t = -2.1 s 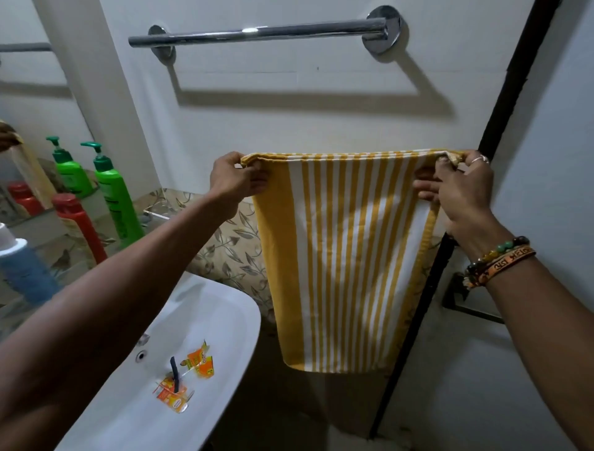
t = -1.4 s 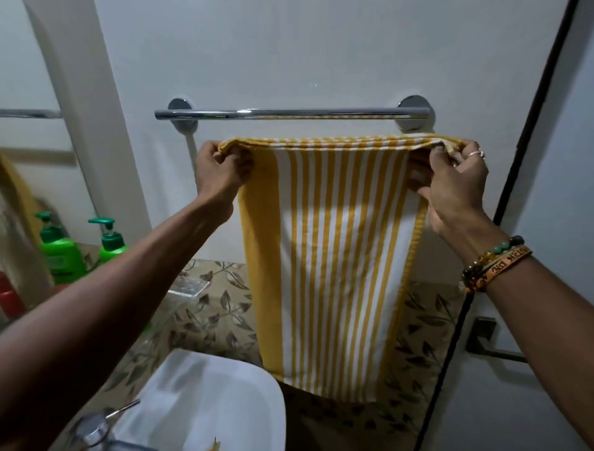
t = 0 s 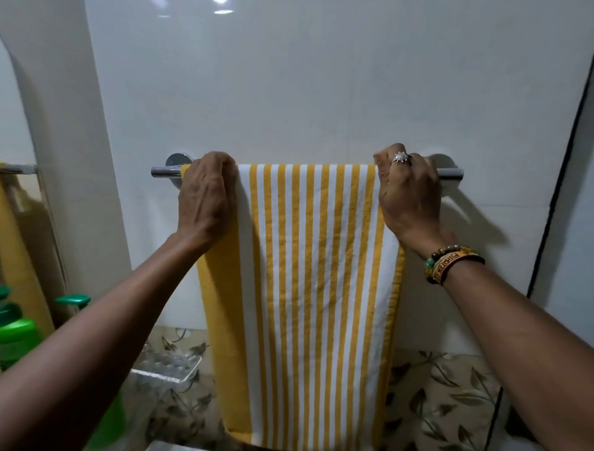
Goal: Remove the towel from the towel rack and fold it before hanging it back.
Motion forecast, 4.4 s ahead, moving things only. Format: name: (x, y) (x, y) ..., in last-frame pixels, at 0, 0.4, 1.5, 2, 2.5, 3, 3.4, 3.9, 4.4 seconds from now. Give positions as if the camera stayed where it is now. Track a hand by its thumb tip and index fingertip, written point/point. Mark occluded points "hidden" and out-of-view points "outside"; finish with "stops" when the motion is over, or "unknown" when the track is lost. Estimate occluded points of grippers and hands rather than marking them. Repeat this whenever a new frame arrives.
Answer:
yellow and white striped towel: (303, 293) (302, 295) (296, 290) (292, 299) (295, 295) (287, 289) (290, 288) (292, 289) (287, 292)
left hand: (226, 165)/(225, 169) (241, 172)/(229, 173) (246, 139)/(232, 140) (248, 193)/(229, 169) (252, 193)/(228, 160) (256, 155)/(221, 182) (241, 154)/(222, 164) (245, 184)/(227, 170) (248, 166)/(226, 177)
right hand: (384, 152)/(386, 161) (374, 157)/(383, 167) (354, 151)/(380, 159) (352, 199)/(379, 166) (333, 200)/(370, 156) (333, 155)/(370, 178) (341, 151)/(367, 161) (342, 180)/(364, 162) (326, 180)/(363, 167)

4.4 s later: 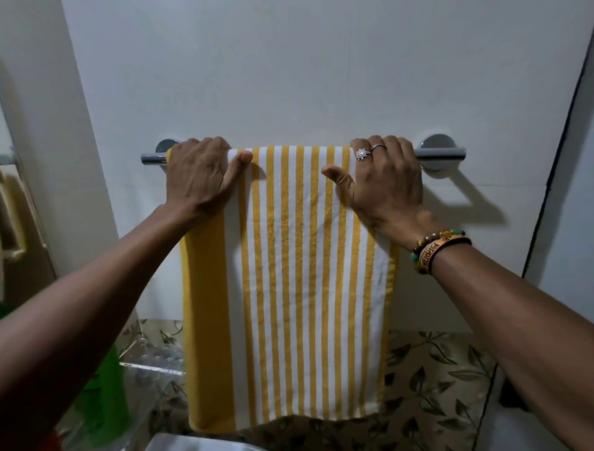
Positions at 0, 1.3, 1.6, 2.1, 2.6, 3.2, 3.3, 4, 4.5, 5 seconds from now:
yellow and white striped towel: (290, 279) (294, 274) (303, 272) (304, 270) (301, 270) (300, 263) (298, 261) (302, 255) stops
left hand: (245, 149)/(222, 163) (230, 173)/(214, 151) (245, 150)/(214, 169) (230, 142)/(212, 147) (252, 193)/(211, 152) (252, 174)/(218, 151) (252, 173)/(219, 155) (228, 231)/(213, 219) (221, 239)/(215, 246) (228, 279)/(228, 286)
right hand: (327, 162)/(364, 149) (346, 162)/(368, 142) (347, 137)/(381, 163) (361, 124)/(384, 138) (347, 177)/(379, 138) (335, 154)/(373, 151) (335, 152)/(373, 149) (375, 206)/(388, 201) (352, 254)/(361, 246) (352, 304)/(363, 306)

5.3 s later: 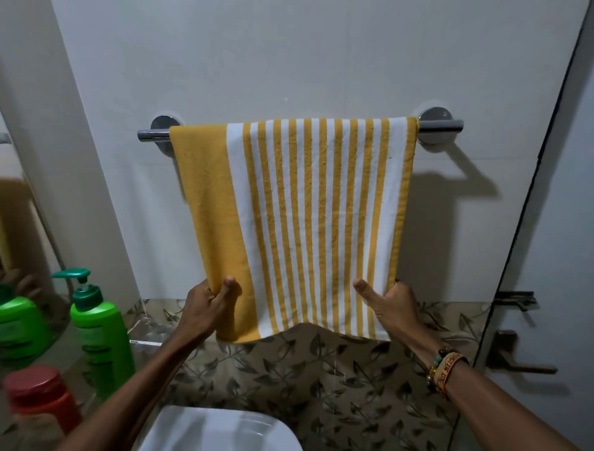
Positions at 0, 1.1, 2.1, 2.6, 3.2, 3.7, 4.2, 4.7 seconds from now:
left hand: (230, 279)/(235, 292) (228, 272)/(222, 281) (229, 282)/(211, 275) (229, 275)/(229, 290) (223, 284)/(234, 300) (228, 289)/(227, 302) (223, 305)/(223, 306) (231, 301)/(217, 297)
right hand: (355, 280)/(382, 305) (355, 274)/(395, 249) (370, 290)/(397, 308) (379, 285)/(391, 285) (381, 285)/(388, 302) (372, 293)/(378, 296) (380, 304)/(383, 306) (382, 301)/(405, 287)

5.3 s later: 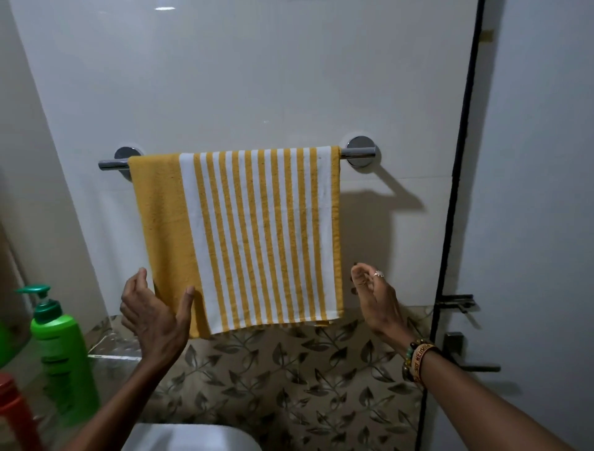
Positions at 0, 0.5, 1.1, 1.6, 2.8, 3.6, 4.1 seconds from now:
left hand: (194, 289)/(146, 272) (230, 290)/(177, 279) (292, 291)/(276, 280) (330, 292)/(313, 286) (331, 280)/(330, 275) (327, 288)/(325, 283) (335, 280)/(321, 280)
right hand: (355, 268)/(357, 262) (365, 249)/(347, 246) (365, 244)/(348, 250) (375, 243)/(361, 251) (336, 260)/(332, 261) (334, 265)/(334, 263) (343, 263)/(333, 255)

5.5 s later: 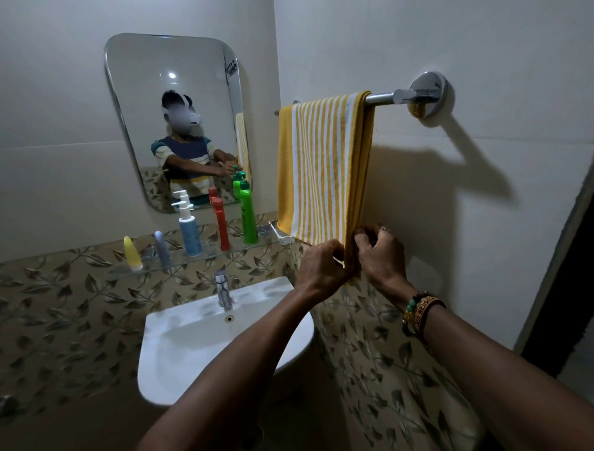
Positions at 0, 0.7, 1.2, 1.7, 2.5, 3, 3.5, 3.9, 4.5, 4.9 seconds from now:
yellow and white striped towel: (322, 175) (321, 176) (320, 178) (320, 178) (322, 176) (323, 172) (344, 171) (352, 170) (350, 169) (347, 169)
left hand: (356, 261)/(346, 255) (338, 271)/(325, 255) (297, 217)/(296, 206) (305, 150)/(304, 128) (300, 108)/(312, 104) (298, 139)/(291, 120) (296, 199)/(294, 202) (292, 216)/(296, 215) (290, 225)/(293, 222) (287, 229)/(290, 229)
right hand: (359, 229)/(356, 232) (326, 235)/(352, 249) (334, 202)/(378, 190) (328, 208)/(340, 201) (337, 107)/(361, 87) (338, 154)/(368, 133) (357, 216)/(363, 226) (360, 245)/(364, 257) (357, 248)/(375, 265) (355, 247)/(372, 261)

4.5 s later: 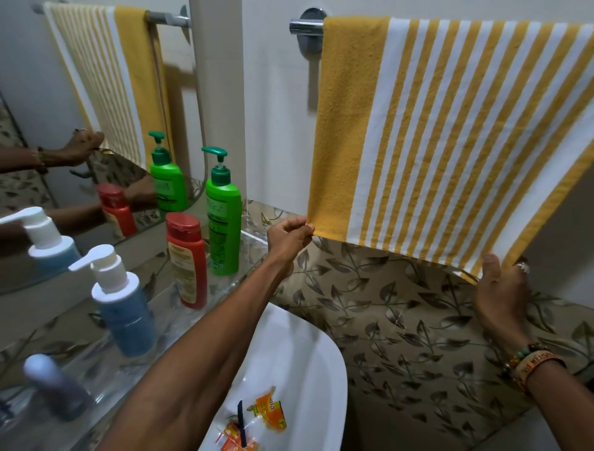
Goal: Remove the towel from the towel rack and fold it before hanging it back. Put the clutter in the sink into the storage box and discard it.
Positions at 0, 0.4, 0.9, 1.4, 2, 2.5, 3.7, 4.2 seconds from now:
yellow and white striped towel: (432, 141) (430, 142) (428, 142) (430, 142) (433, 142) (442, 146) (502, 151) (502, 151)
left hand: (311, 229)/(308, 223) (312, 237)/(313, 236) (304, 238)/(304, 229) (317, 216)/(306, 213) (316, 205)/(316, 225) (317, 214)/(310, 230) (362, 228)/(342, 186) (370, 204)/(357, 153)
right hand: (497, 251)/(502, 262) (496, 250)/(499, 260) (495, 250)/(498, 260) (498, 251)/(508, 260) (497, 256)/(495, 273) (491, 258)/(491, 279) (457, 236)/(478, 224) (421, 205)/(429, 180)

